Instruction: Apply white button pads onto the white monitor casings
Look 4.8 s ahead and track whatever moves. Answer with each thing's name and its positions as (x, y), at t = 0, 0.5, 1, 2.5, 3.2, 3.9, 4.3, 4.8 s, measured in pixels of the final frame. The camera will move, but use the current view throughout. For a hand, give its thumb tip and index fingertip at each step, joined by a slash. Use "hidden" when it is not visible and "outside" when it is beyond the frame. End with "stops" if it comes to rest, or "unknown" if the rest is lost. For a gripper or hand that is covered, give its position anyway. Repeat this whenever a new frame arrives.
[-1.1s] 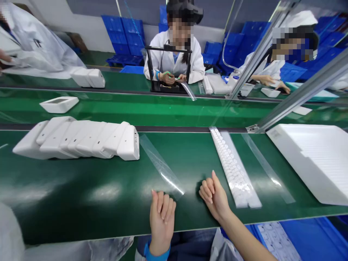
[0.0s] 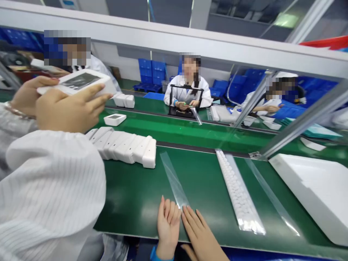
clear plastic backing strip: (175, 181) (194, 223) (253, 188) (247, 187) stops
white monitor casing with screen: hidden hidden hidden (196, 173) (196, 173) (188, 174) (190, 179) (194, 181)
left hand: (165, 196)/(165, 218) (220, 252)/(221, 227) (205, 222)/(213, 219) (208, 220)/(210, 212) (178, 201)/(175, 193) (188, 205)/(179, 183) (185, 201)/(179, 184) (188, 203)/(185, 190)
right hand: (184, 238)/(179, 214) (250, 221)/(241, 222) (322, 167)/(312, 168) (265, 235)/(276, 250) (202, 186)/(200, 190) (197, 184)/(197, 173) (201, 195)/(196, 188) (233, 183)/(235, 178)

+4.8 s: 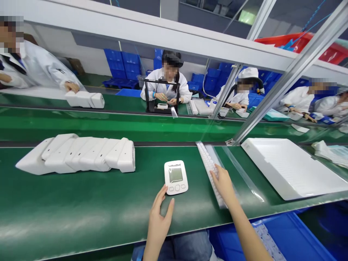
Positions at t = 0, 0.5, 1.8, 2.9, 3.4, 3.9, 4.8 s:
clear sheet of white button pads: (211, 174) (212, 174) (207, 220) (179, 212) (169, 233) (169, 203) (170, 202)
left hand: (171, 199)/(168, 186) (166, 199)/(165, 193) (201, 206)/(189, 190) (172, 205)/(170, 197) (157, 201)/(162, 210) (167, 194)/(166, 190) (167, 193)/(166, 191)
right hand: (212, 170)/(213, 165) (215, 174)/(217, 170) (222, 250)/(216, 233) (181, 203)/(179, 203) (173, 186)/(174, 189) stops

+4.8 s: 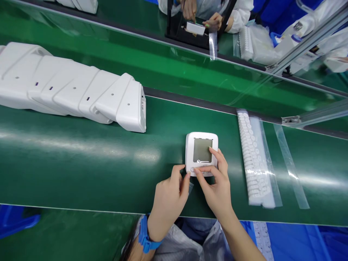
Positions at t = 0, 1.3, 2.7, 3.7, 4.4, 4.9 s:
clear sheet of white button pads: (190, 188) (191, 184) (192, 212) (211, 211) stops
left hand: (187, 175)/(185, 171) (189, 172)/(186, 173) (190, 187)/(191, 181) (201, 205)/(209, 192) (203, 202)/(214, 192) (203, 202)/(210, 190)
right hand: (197, 169)/(196, 172) (202, 168)/(200, 170) (197, 202)/(199, 198) (214, 199)/(213, 200) (215, 195)/(212, 198) (214, 195)/(212, 197)

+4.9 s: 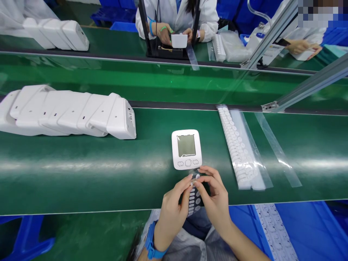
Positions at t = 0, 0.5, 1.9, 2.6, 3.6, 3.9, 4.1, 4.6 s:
clear sheet of white button pads: (194, 194) (193, 193) (190, 180) hidden (192, 179) stops
left hand: (188, 188)/(193, 177) (186, 186)/(186, 172) (188, 163)/(168, 149) unknown
right hand: (198, 181)/(196, 183) (206, 177)/(203, 179) (196, 159)/(198, 163) (196, 159)/(198, 163) (198, 158)/(199, 163) (198, 159)/(200, 163) (198, 159)/(200, 162) (202, 157)/(202, 161)

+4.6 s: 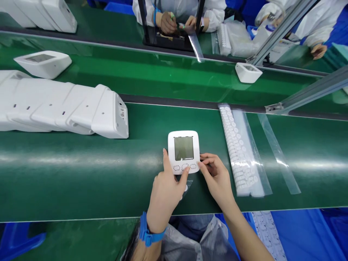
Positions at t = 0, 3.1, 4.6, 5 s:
clear sheet of white button pads: (187, 188) hidden (205, 215) (208, 217)
white monitor casing with screen: (43, 64) (128, 62) (204, 160) (204, 160)
right hand: (200, 163)/(201, 166) (128, 64)/(134, 48) (211, 197)/(211, 195) (214, 203)/(211, 205)

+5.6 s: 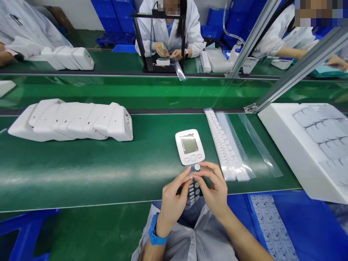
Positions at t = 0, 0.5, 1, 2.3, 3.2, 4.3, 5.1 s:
clear sheet of white button pads: (194, 186) (193, 185) (192, 185) (176, 160) (175, 151) stops
left hand: (188, 181)/(192, 168) (188, 181)/(190, 167) (187, 180)/(190, 168) (180, 160)/(180, 162) (181, 161)/(182, 164) stops
right hand: (198, 175)/(195, 175) (196, 175)/(193, 174) (195, 175)/(193, 175) (189, 156)/(190, 159) stops

